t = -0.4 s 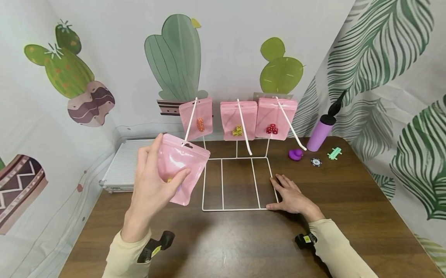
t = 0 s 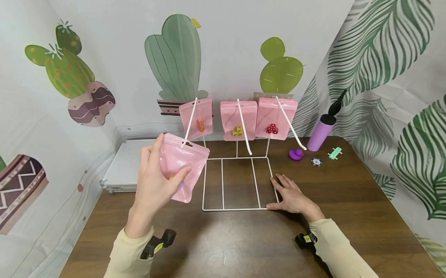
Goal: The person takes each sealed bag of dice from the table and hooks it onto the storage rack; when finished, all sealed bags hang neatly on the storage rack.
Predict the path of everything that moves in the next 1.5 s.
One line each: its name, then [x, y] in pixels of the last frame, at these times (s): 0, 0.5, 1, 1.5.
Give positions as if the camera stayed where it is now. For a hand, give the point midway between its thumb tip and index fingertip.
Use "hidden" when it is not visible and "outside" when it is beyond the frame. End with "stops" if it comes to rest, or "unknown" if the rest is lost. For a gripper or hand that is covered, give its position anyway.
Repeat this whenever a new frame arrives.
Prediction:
pink sealed bag of dice: [182, 167] [183, 160] [187, 153] [194, 125]
left hand: [177, 153] [177, 147] [182, 139] [189, 113]

